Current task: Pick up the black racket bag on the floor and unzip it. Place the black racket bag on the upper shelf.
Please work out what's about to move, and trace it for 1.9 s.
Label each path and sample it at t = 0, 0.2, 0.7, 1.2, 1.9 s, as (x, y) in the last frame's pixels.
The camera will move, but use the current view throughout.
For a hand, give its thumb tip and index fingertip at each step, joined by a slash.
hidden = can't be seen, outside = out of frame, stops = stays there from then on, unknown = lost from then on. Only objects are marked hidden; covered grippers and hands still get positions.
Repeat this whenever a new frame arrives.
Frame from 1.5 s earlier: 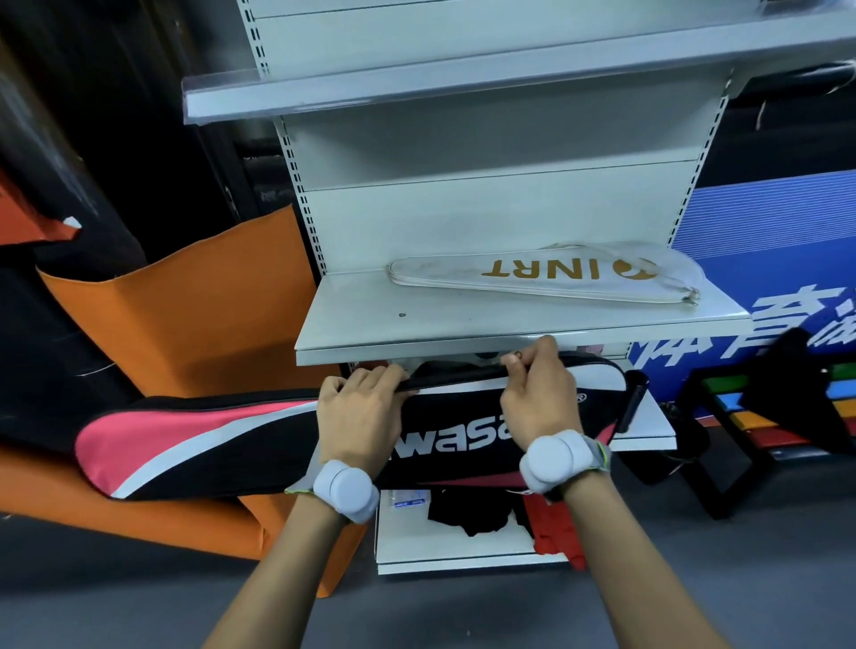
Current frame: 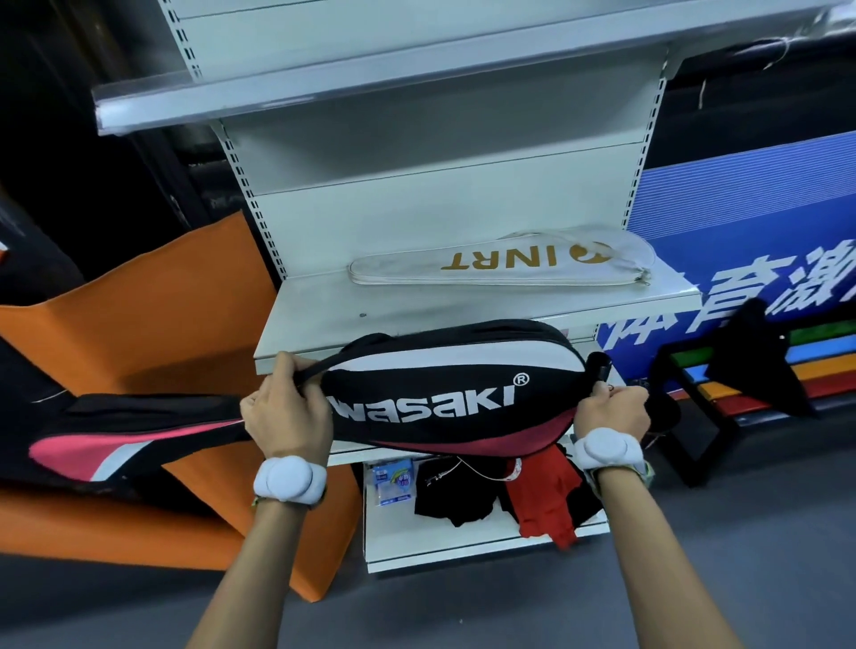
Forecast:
black and pink Kawasaki racket bag: (368, 404) (381, 406) (458, 390) (507, 364) (490, 236)
left hand: (304, 385)/(310, 376) (329, 374)/(337, 365) (442, 348)/(453, 337) (501, 300)/(499, 292) (425, 267)/(391, 244)
right hand: (605, 384)/(613, 395) (625, 384)/(630, 393) (569, 348)/(607, 301) (585, 298)/(589, 295) (527, 164)/(534, 169)

